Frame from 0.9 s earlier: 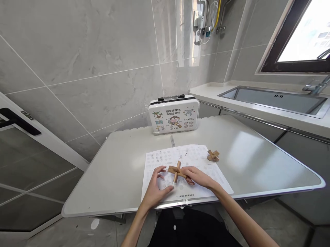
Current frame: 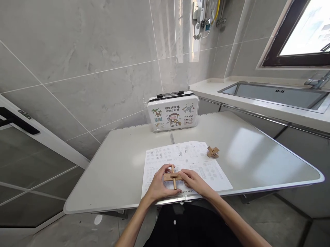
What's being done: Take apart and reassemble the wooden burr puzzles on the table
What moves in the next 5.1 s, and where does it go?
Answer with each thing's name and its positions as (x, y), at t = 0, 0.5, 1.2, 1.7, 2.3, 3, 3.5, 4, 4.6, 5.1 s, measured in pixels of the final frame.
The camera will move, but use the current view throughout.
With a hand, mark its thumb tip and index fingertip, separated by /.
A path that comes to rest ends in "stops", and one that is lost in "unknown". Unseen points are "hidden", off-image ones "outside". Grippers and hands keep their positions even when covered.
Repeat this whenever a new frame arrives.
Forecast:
flat-slat wooden cross puzzle: (173, 177) (172, 181) (171, 173) (169, 176) (173, 181) (182, 170) (184, 171) (174, 163) (151, 153) (150, 154)
left hand: (181, 192)/(175, 167) (179, 194)/(173, 168) (169, 180)/(167, 164) (164, 174)/(172, 170) (169, 176)/(176, 174) (176, 175)/(177, 178) (186, 178)/(181, 172) (178, 171)/(174, 157) (150, 156)/(145, 150) (145, 165)/(142, 167)
right hand: (178, 172)/(182, 181) (178, 177)/(185, 186) (187, 169)/(187, 171) (181, 168)/(177, 173) (184, 170)/(183, 177) (192, 160)/(192, 165) (190, 165)/(188, 166) (191, 165)/(189, 165) (190, 165)/(190, 168) (190, 165)/(190, 168)

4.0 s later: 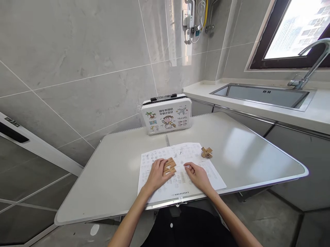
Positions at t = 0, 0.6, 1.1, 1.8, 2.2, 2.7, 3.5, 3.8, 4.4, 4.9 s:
flat-slat wooden cross puzzle: (169, 166) (146, 157) stops
chunky wooden burr puzzle: (207, 152) (207, 152) (207, 152) (207, 152) (207, 152) (207, 152) (206, 151) (185, 160) (172, 179) (171, 174)
left hand: (173, 174)/(169, 160) (146, 160)/(141, 154) (140, 170)/(138, 172) (158, 178)/(154, 185) (159, 179)/(154, 185) (159, 179)/(154, 185) (160, 178)/(154, 185) (163, 177)/(161, 180) (172, 188)/(176, 176) (175, 180)/(171, 169)
right hand: (186, 167)/(184, 167) (186, 167)/(185, 170) (185, 167)/(185, 170) (185, 166)/(186, 170) (186, 166)/(185, 170) (187, 163)/(187, 166) (204, 152)/(206, 153) (187, 162)/(189, 171) (176, 183)/(178, 193) (176, 175)/(173, 173)

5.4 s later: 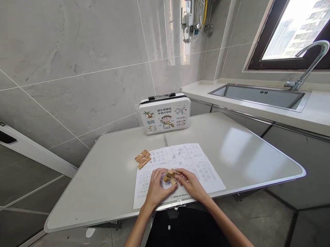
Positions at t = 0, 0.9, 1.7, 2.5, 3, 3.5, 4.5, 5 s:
chunky wooden burr puzzle: (171, 177) (166, 177) (170, 177) (142, 175) (139, 178) stops
left hand: (174, 184)/(171, 173) (162, 177)/(163, 178) (171, 189)/(167, 179) (149, 175)/(140, 166) (146, 177)/(136, 169) (127, 178)/(124, 176) (128, 186)/(121, 192) (128, 186)/(122, 192)
right hand: (176, 176)/(173, 173) (173, 185)/(170, 184) (178, 178)/(180, 182) (186, 173)/(186, 179) stops

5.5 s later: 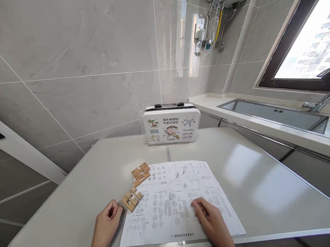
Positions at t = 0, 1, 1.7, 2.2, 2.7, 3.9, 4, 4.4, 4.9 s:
flat-slat wooden cross puzzle: (141, 174) (141, 174) (141, 174) (141, 174) (143, 173) (178, 191) (182, 193) (182, 194) (182, 191)
left hand: (120, 207)/(111, 216) (122, 207)/(111, 217) (122, 208)/(112, 217) (123, 206)/(112, 218) (140, 176)/(138, 174) (180, 197)/(174, 190) (186, 198)/(179, 185) (179, 185)/(172, 187) (173, 175)/(172, 183)
right hand: (193, 203)/(193, 212) (194, 203)/(193, 213) (194, 203)/(194, 213) (194, 204)/(194, 213) (195, 203)/(194, 212) (195, 204)/(195, 213) (195, 203)/(195, 211) (193, 206)/(191, 200) (189, 211)/(191, 207)

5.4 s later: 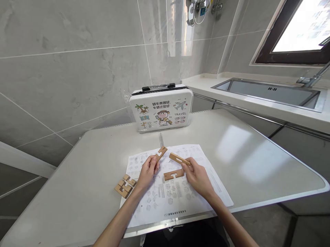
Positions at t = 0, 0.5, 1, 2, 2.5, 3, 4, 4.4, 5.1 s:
flat-slat wooden cross puzzle: (171, 160) (169, 151) (168, 151) (153, 153) (153, 153) (161, 154) (162, 157) stops
left hand: (157, 157)/(159, 162) (160, 159)/(163, 160) (161, 159)/(163, 162) (152, 154)/(153, 158) (152, 155)/(153, 158) (155, 157)/(155, 159) (158, 165)/(160, 165) (159, 164)/(160, 166) (160, 164)/(161, 163)
right hand: (183, 164)/(184, 168) (173, 153)/(169, 150) (173, 156)/(168, 147) (166, 167)/(168, 165) (162, 187)/(171, 177) (174, 151)/(172, 154) (166, 162)/(165, 163) (165, 162)/(160, 166) (166, 160)/(164, 167)

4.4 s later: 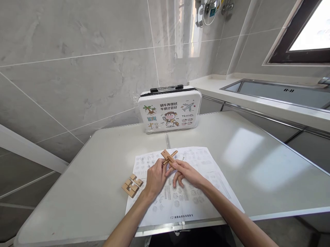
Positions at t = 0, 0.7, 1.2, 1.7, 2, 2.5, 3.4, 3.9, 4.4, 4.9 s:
flat-slat wooden cross puzzle: (169, 158) (170, 157) (171, 155) (198, 144) (204, 144) stops
chunky wooden burr puzzle: (133, 186) (133, 186) (133, 186) (133, 186) (133, 186) (133, 186) (145, 175) (170, 165) (168, 163) (163, 160)
left hand: (166, 164)/(166, 166) (166, 164)/(168, 163) (167, 163)/(167, 162) (168, 164)/(168, 161) (168, 165)/(169, 162) (159, 177)/(161, 171) (152, 177)/(143, 165) (174, 175)/(171, 155) (168, 168)/(164, 153) (167, 165)/(163, 150)
right hand: (172, 162)/(167, 166) (173, 160)/(170, 167) (175, 157)/(171, 162) (197, 145)/(195, 147) (202, 144)/(202, 147) (198, 145)/(195, 150) (180, 152)/(181, 157) (177, 156)/(178, 160) (172, 171)/(177, 169) (167, 156)/(168, 157)

